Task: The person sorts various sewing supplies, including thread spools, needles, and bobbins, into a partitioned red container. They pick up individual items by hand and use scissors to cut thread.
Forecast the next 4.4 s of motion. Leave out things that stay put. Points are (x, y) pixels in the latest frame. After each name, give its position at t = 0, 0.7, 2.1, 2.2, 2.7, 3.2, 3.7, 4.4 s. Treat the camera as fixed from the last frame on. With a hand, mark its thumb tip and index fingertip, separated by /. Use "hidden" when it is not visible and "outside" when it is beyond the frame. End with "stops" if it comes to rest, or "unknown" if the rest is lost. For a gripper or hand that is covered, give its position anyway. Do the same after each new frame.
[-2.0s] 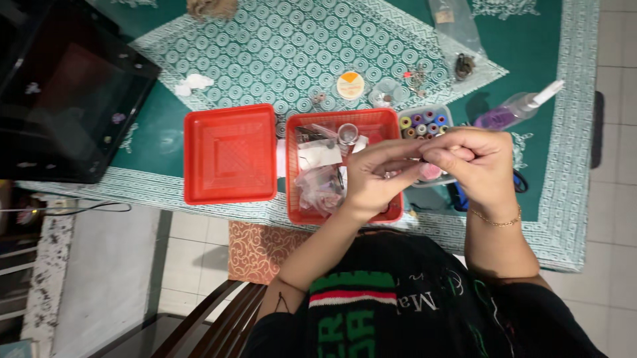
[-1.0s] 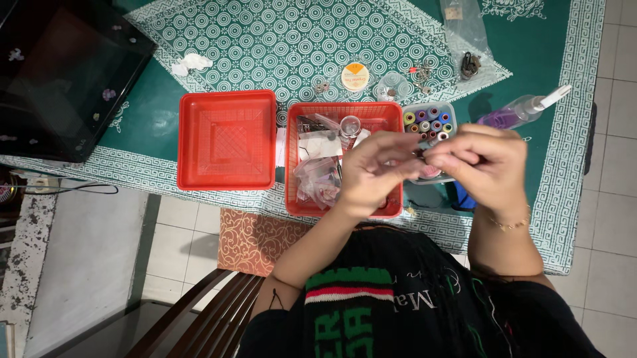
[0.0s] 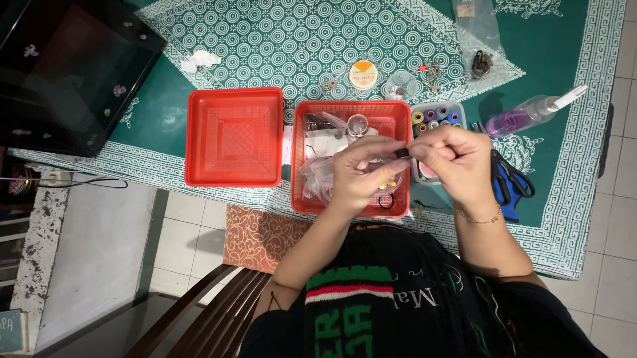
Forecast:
small bobbin of dark purple thread: (401, 153) (394, 162) (390, 167) (390, 168) (392, 169) (388, 176) (393, 175) (394, 175)
left hand: (401, 167)/(398, 145) (392, 174)/(387, 154) (396, 178)/(389, 156) (396, 177)/(390, 159) (394, 181)/(390, 155) (389, 186)/(377, 174) (396, 184)/(391, 166) (399, 183)/(386, 169)
right hand: (416, 151)/(417, 148) (412, 159)/(410, 151) (405, 164)/(407, 157) (405, 166)/(406, 157) (406, 174)/(408, 164) (403, 176)/(405, 168) (407, 173)/(411, 167) (408, 171)/(410, 164)

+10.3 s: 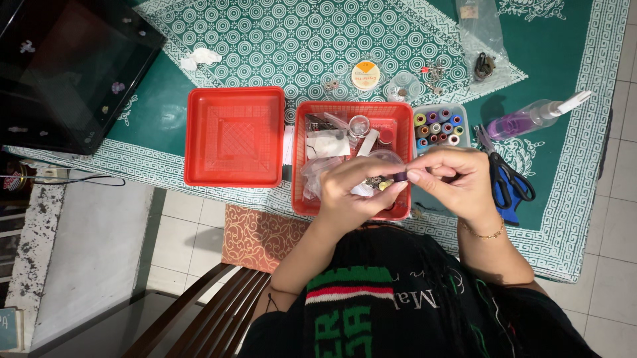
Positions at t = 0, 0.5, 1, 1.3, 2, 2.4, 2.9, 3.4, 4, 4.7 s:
left hand: (400, 185)/(396, 168) (400, 185)/(401, 163) (400, 188)/(395, 170) (399, 184)/(399, 166) (398, 181)/(393, 151) (397, 181)/(399, 163) (396, 184)/(392, 161) (399, 183)/(396, 167) (394, 183)/(389, 167) (400, 184)/(398, 161)

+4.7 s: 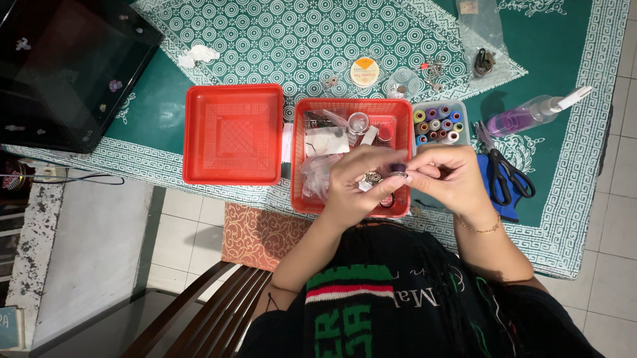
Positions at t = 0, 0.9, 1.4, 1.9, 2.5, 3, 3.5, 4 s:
small bobbin of dark purple thread: (398, 168) (389, 170) (394, 167) (393, 169) (398, 173) (395, 171) (392, 177) (388, 179)
left hand: (401, 181)/(398, 159) (384, 177)/(392, 152) (391, 175)/(394, 154) (389, 182)/(387, 159) (394, 183)/(390, 176) (392, 184)/(391, 160) (390, 185)/(378, 173) (386, 189)/(383, 174)

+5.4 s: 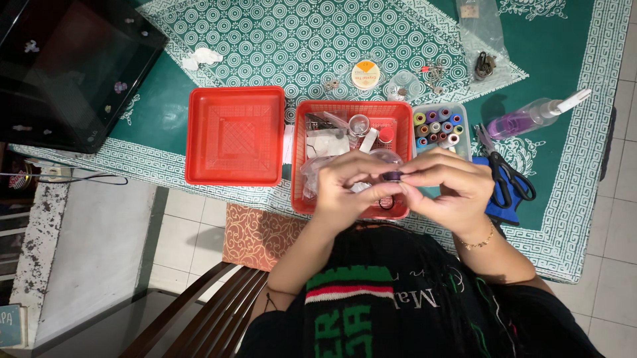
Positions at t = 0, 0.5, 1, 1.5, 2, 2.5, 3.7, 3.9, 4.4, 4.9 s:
small bobbin of dark purple thread: (392, 176) (384, 174) (388, 176) (396, 182) (374, 177) (356, 163) (393, 179) (390, 173) (400, 170) (395, 178)
left hand: (395, 188)/(392, 167) (382, 181)/(375, 172) (389, 188)/(385, 169) (402, 197)/(388, 183) (375, 184)/(369, 170) (350, 174)/(350, 157) (392, 190)/(390, 167) (387, 184)/(387, 161) (395, 181)/(393, 162) (392, 189)/(388, 167)
right hand: (400, 185)/(406, 175) (393, 186)/(401, 177) (398, 185)/(405, 177) (401, 189)/(407, 181) (400, 185)/(404, 176) (393, 185)/(391, 177) (399, 188)/(405, 167) (401, 187)/(405, 168) (398, 187)/(405, 160) (403, 185)/(400, 166)

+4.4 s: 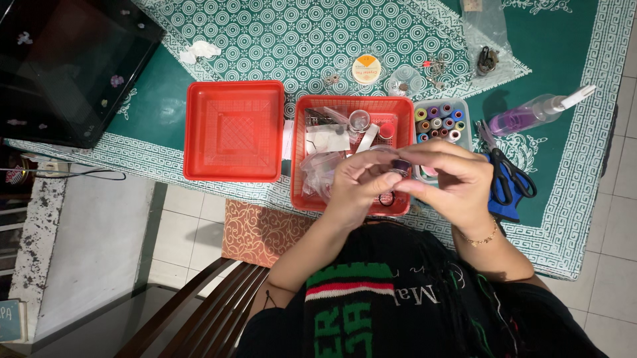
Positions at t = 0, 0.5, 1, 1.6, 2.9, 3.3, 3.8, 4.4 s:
right hand: (398, 184)/(405, 156) (403, 181)/(400, 162) (409, 189)/(411, 157) (403, 166)/(401, 157) (411, 171)/(408, 153) stops

